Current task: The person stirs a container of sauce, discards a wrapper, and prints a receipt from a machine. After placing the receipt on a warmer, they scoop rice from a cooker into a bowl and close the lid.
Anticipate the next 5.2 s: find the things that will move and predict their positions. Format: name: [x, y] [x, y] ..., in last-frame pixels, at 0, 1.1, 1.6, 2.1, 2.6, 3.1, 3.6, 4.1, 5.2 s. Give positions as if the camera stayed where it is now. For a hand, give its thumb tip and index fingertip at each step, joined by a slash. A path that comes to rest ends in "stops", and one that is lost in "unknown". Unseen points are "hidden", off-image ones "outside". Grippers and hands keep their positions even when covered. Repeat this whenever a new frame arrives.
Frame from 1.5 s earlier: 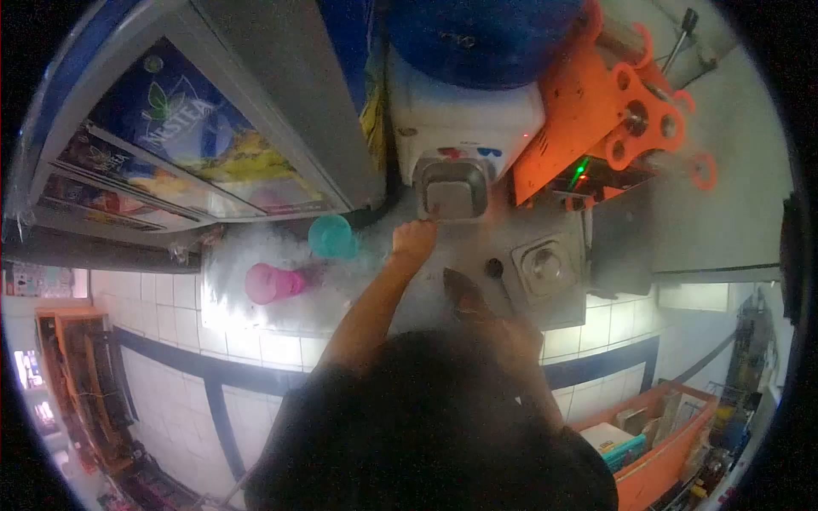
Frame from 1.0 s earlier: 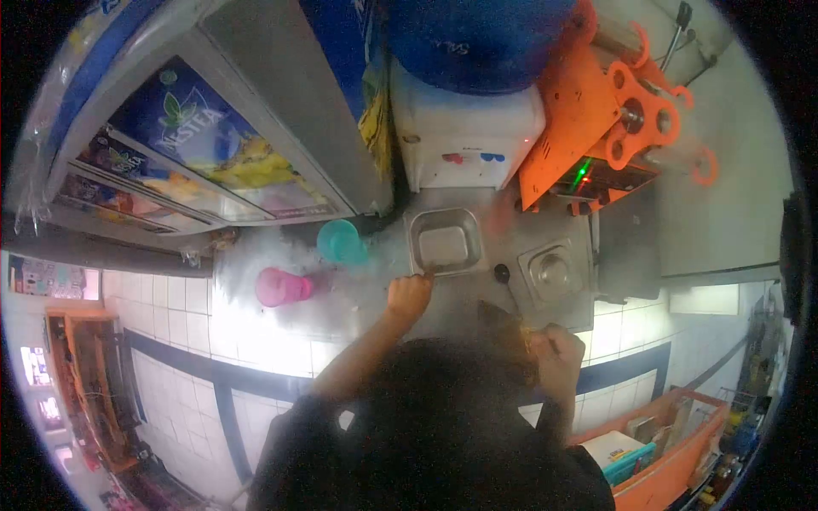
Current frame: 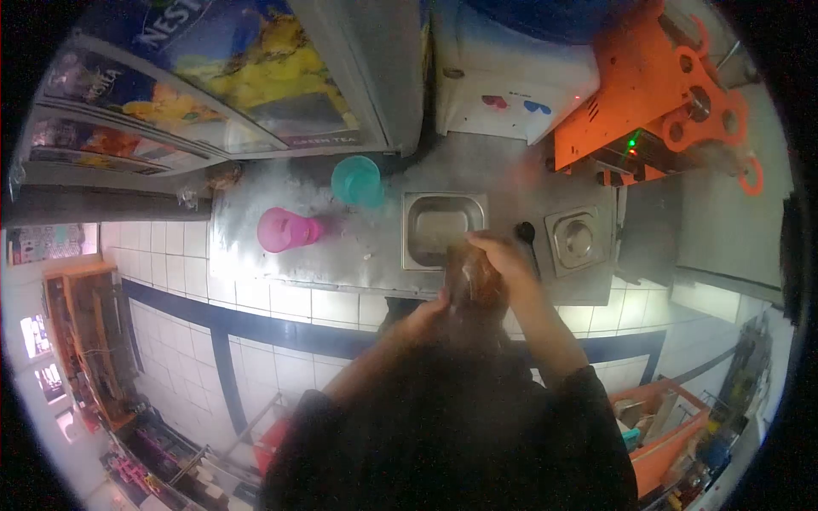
plastic pouch of brown sauce: [473, 287] [458, 275] [460, 267] [457, 264] [457, 259] [454, 256] [468, 254] [458, 255] [440, 247]
left hand: [446, 287]/[473, 298] [474, 304]/[480, 291] [475, 292]/[475, 280] [487, 299]/[493, 302] [478, 286]/[489, 299] [463, 256]/[478, 284] [450, 235]/[485, 247] [472, 265]/[480, 265] [437, 292]/[431, 290]
right hand: [471, 233]/[465, 239] [454, 263]/[463, 245] [474, 246]/[475, 240] [469, 235]/[473, 231] [464, 224]/[466, 221] [467, 226]/[466, 222] [480, 231]/[467, 234] [490, 250]/[473, 254] [429, 253]/[421, 252]

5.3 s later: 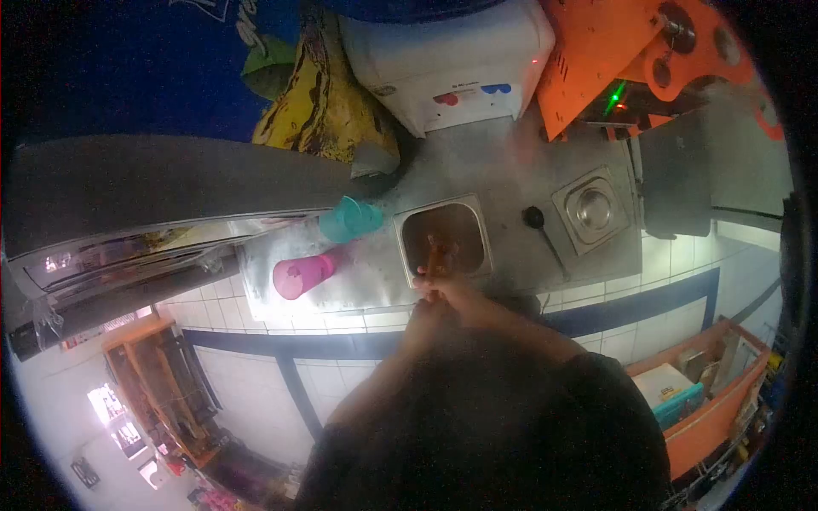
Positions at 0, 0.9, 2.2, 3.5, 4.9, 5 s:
plastic pouch of brown sauce: [437, 262] [441, 281] [454, 261] [468, 310] [609, 495] [615, 489]
left hand: [445, 310]/[442, 307] [456, 309]/[438, 285] [461, 313]/[464, 289] [441, 327]/[442, 315] [607, 495]/[616, 488] [611, 490]/[619, 485]
right hand: [417, 277]/[418, 274] [429, 249]/[430, 263] [447, 254]/[459, 238] [478, 279]/[480, 258] [572, 505]/[574, 507] [571, 505]/[571, 506]

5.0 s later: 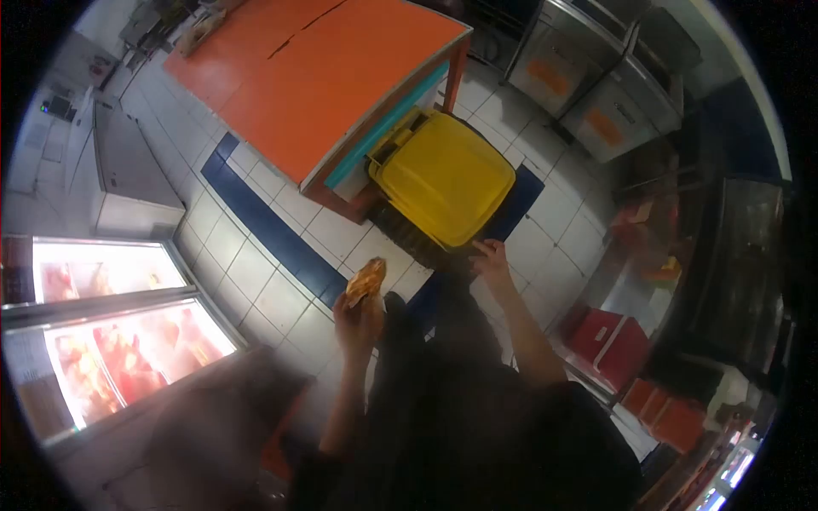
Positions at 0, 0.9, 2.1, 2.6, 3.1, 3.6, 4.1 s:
plastic pouch of brown sauce: [366, 282] [442, 241] hidden hidden hidden hidden hidden
black ladle: [294, 499] [294, 499] [294, 499] [292, 500] outside outside outside
yellow trash bin lid: [442, 176] [433, 125] hidden hidden [385, 432] stops
left hand: [368, 302]/[353, 289] [438, 251]/[419, 249] [441, 505]/[436, 504] [518, 486]/[521, 485] outside outside outside
right hand: [475, 260]/[483, 235] [454, 75]/[440, 78] outside [295, 508]/[291, 508] outside outside outside

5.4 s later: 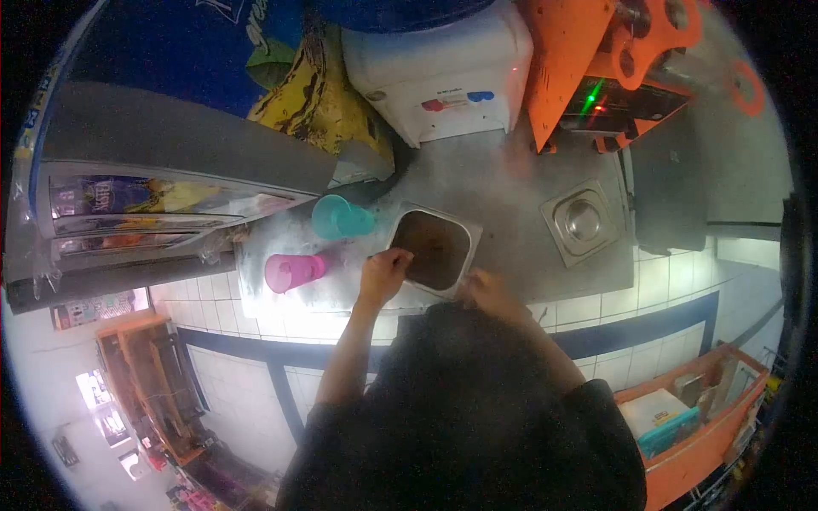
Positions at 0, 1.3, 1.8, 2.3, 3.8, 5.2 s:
square stainless steel pan: [432, 250] [431, 253] [430, 253] [433, 252] [433, 243] [437, 234]
black ladle: [417, 254] [417, 274] [414, 273] [412, 271] [406, 257] [409, 251]
right hand: [465, 274]/[466, 278] [480, 267]/[483, 271] [473, 282]/[476, 285] [482, 228]/[484, 234] [474, 253]/[479, 258] [476, 239]/[479, 241]

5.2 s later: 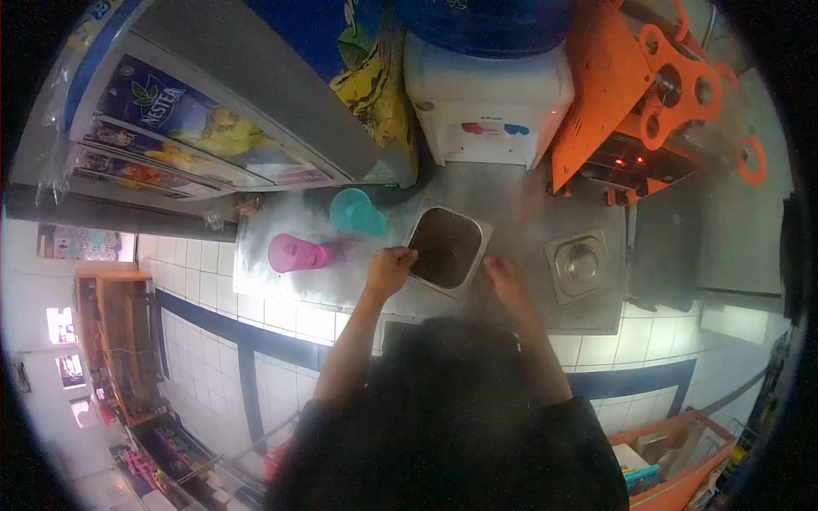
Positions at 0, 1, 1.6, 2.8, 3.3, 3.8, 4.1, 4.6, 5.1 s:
square stainless steel pan: [446, 249] [447, 241] [451, 237] [456, 234] [458, 233] [459, 233] stops
black ladle: [423, 255] [425, 251] [430, 248] [436, 251] [435, 248] [434, 238] [445, 242] [443, 243] [441, 234]
left hand: [416, 255]/[414, 256] [421, 250]/[417, 254] [423, 246]/[419, 248] [428, 241]/[425, 244] [428, 240]/[424, 242] [433, 237]/[430, 240] [437, 238]/[433, 242] stops
right hand: [483, 260]/[484, 263] [495, 261]/[491, 266] [501, 236]/[496, 240] [476, 277]/[476, 282] [499, 207]/[499, 208] [504, 248]/[506, 255] [483, 270]/[488, 280] [515, 215]/[514, 221] [507, 254]/[504, 259]

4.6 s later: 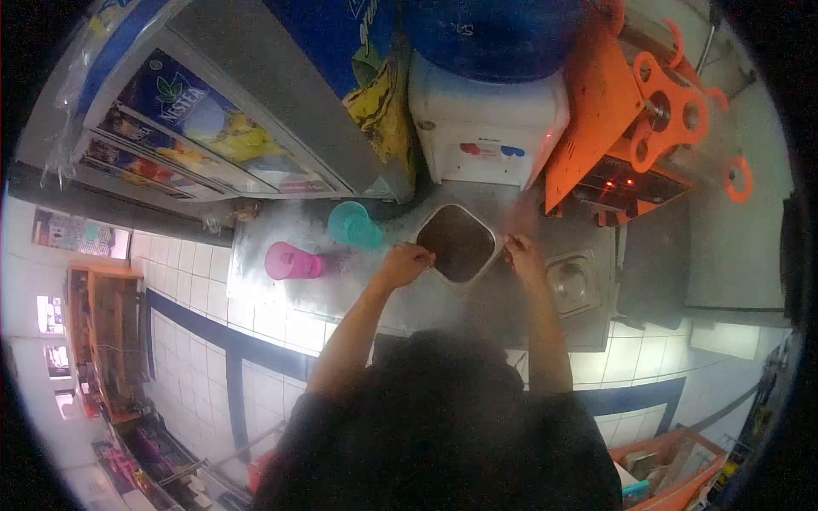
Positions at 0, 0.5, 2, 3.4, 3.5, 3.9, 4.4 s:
black ladle: [437, 258] [435, 249] [442, 252] [430, 258] [434, 264] [430, 254] [413, 230]
square stainless steel lid: [570, 285] [570, 285] [570, 285] [568, 299] [564, 299] [561, 279] [470, 259]
left hand: [430, 248]/[427, 252] [432, 247]/[427, 251] [436, 248]/[430, 252] [422, 255]/[414, 254] [427, 260]/[421, 258] [423, 249]/[417, 245] [389, 244]/[379, 238]
right hand: [507, 234]/[506, 240] [498, 271]/[495, 276] [483, 291]/[481, 297] [574, 301]/[594, 297] [578, 304]/[590, 301] [591, 288]/[592, 281] [510, 278]/[510, 274]

